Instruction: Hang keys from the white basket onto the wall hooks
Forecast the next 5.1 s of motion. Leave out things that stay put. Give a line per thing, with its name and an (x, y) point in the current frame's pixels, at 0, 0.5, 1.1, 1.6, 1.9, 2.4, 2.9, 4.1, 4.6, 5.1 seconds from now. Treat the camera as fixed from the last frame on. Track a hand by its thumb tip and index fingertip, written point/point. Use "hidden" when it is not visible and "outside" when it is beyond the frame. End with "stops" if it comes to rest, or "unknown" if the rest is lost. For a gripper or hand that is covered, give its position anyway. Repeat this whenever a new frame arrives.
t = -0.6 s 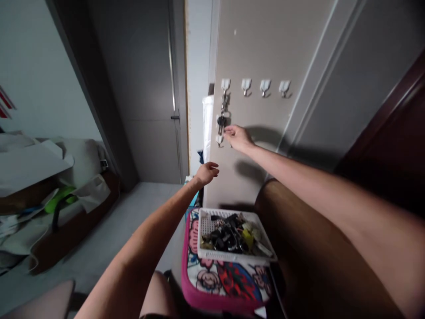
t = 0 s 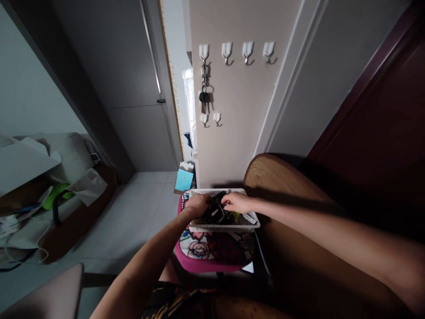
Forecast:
left hand: (207, 205)/(209, 201) (212, 202)/(212, 200) (208, 199)/(213, 199) (210, 191)/(213, 191) (216, 185)/(221, 186) (210, 208)/(213, 204) (212, 201)/(211, 202) (210, 206)/(210, 202) (206, 204)/(207, 201) (209, 200)/(211, 196)
right hand: (226, 208)/(222, 205) (225, 198)/(218, 191) (237, 205)/(232, 208) (235, 198)/(229, 201) (225, 193)/(222, 194) (225, 193)/(226, 196) (227, 201)/(226, 203) (222, 196)/(218, 194) (222, 215)/(221, 210) (231, 201)/(229, 199)

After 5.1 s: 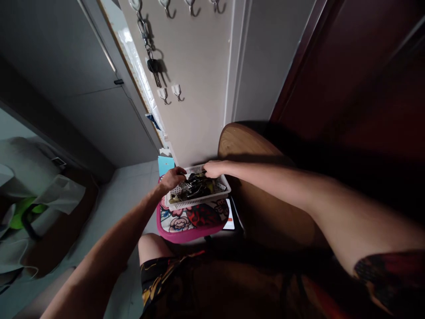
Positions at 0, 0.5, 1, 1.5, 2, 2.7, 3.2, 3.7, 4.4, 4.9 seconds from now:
fanned bunch of dark keys: hidden hidden hidden hidden hidden hidden (187, 174) (185, 164) (188, 134) (173, 38)
left hand: (184, 180)/(186, 175) (178, 174)/(180, 167) (178, 171)/(179, 168) (186, 184)/(189, 181) (179, 196)/(183, 193) (185, 193)/(190, 189) (184, 173)/(185, 174) (181, 160)/(180, 161) (172, 143)/(173, 142) (167, 111)/(170, 109)
right hand: (206, 176)/(205, 174) (197, 163)/(192, 165) (206, 172)/(201, 173) (205, 180)/(206, 181) (207, 167)/(208, 172) (202, 176)/(200, 179) (198, 173)/(195, 174) (191, 164)/(189, 165) (189, 127)/(194, 131) (171, 21)/(174, 28)

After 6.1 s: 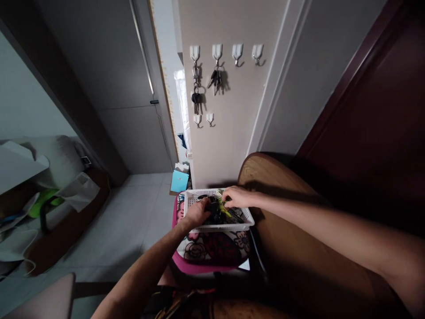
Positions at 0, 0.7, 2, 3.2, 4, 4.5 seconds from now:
keys with large black head: hidden hidden hidden (218, 195) (216, 191) (220, 186)
left hand: (208, 214)/(210, 205) (204, 202)/(207, 198) (206, 206)/(212, 204) (216, 191)/(216, 190) (214, 187)/(211, 184) (214, 187)/(213, 183)
right hand: (226, 207)/(224, 204) (227, 208)/(223, 206) (234, 194)/(227, 192) (221, 203)/(218, 197) (218, 189)/(218, 189) (221, 178)/(223, 180)

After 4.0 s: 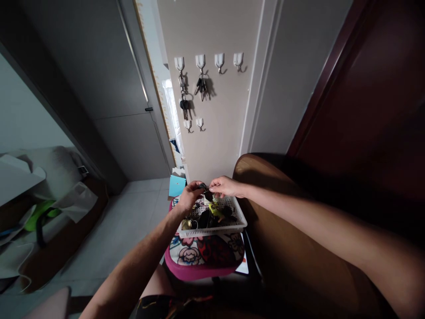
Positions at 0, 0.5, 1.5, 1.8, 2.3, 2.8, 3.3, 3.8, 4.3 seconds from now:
keys with large black head: (208, 194) (211, 189) (222, 148) (224, 98) (221, 92) stops
left hand: (206, 190)/(203, 187) (206, 191)/(205, 186) (216, 158)/(219, 151) (220, 131)/(224, 122) (208, 133)/(210, 126) (211, 197)/(214, 194) (212, 222)/(211, 205) (211, 218)/(216, 216) (213, 198)/(214, 199)
right hand: (209, 193)/(210, 192) (212, 181)/(214, 183) (222, 135)/(222, 138) (226, 82)/(225, 84) (224, 76)/(222, 76) (222, 182)/(220, 182) (228, 221)/(223, 211) (227, 209)/(222, 205) (217, 200)/(216, 202)

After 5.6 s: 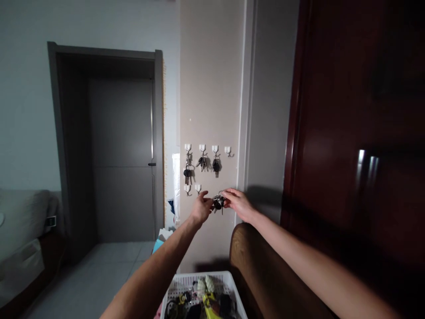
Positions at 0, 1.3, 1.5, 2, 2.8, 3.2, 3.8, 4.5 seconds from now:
key bunch with carabiner and ring: (218, 203) (223, 223) (232, 184) (229, 174) stops
left hand: (213, 202)/(211, 194) (216, 203)/(219, 198) (208, 208)/(209, 202) (205, 214)/(207, 209) outside/(205, 307) (193, 312)/(194, 293) (185, 304)/(189, 292) (205, 300)/(211, 289)
right hand: (223, 193)/(222, 194) (221, 204)/(218, 207) (228, 171)/(229, 174) (227, 164)/(227, 166) outside/(215, 307) (224, 315)/(219, 303) (220, 300)/(219, 301) (208, 279)/(212, 280)

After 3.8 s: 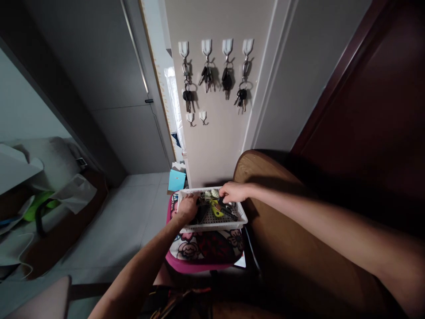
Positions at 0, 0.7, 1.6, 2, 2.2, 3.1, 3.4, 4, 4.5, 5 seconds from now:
small bunch of black-headed keys: hidden (215, 188) (213, 188) (213, 193) (212, 193) (212, 187) (214, 184) (200, 134) (193, 134) (192, 137)
left hand: (197, 205)/(200, 199) (212, 203)/(217, 197) (214, 196)/(215, 196) (212, 195)/(212, 197) (213, 193)/(213, 195) (218, 195)/(218, 184) (214, 190)/(217, 178) (200, 149)/(201, 139) (192, 150)/(191, 141) (187, 160)/(187, 153)
right hand: (225, 202)/(224, 203) (215, 191)/(218, 191) (216, 188)/(213, 183) (218, 192)/(213, 189) (217, 194)/(213, 194) (214, 181)/(215, 185) (216, 175)/(217, 178) (201, 124)/(202, 127) (194, 126)/(193, 128) (194, 129)/(191, 130)

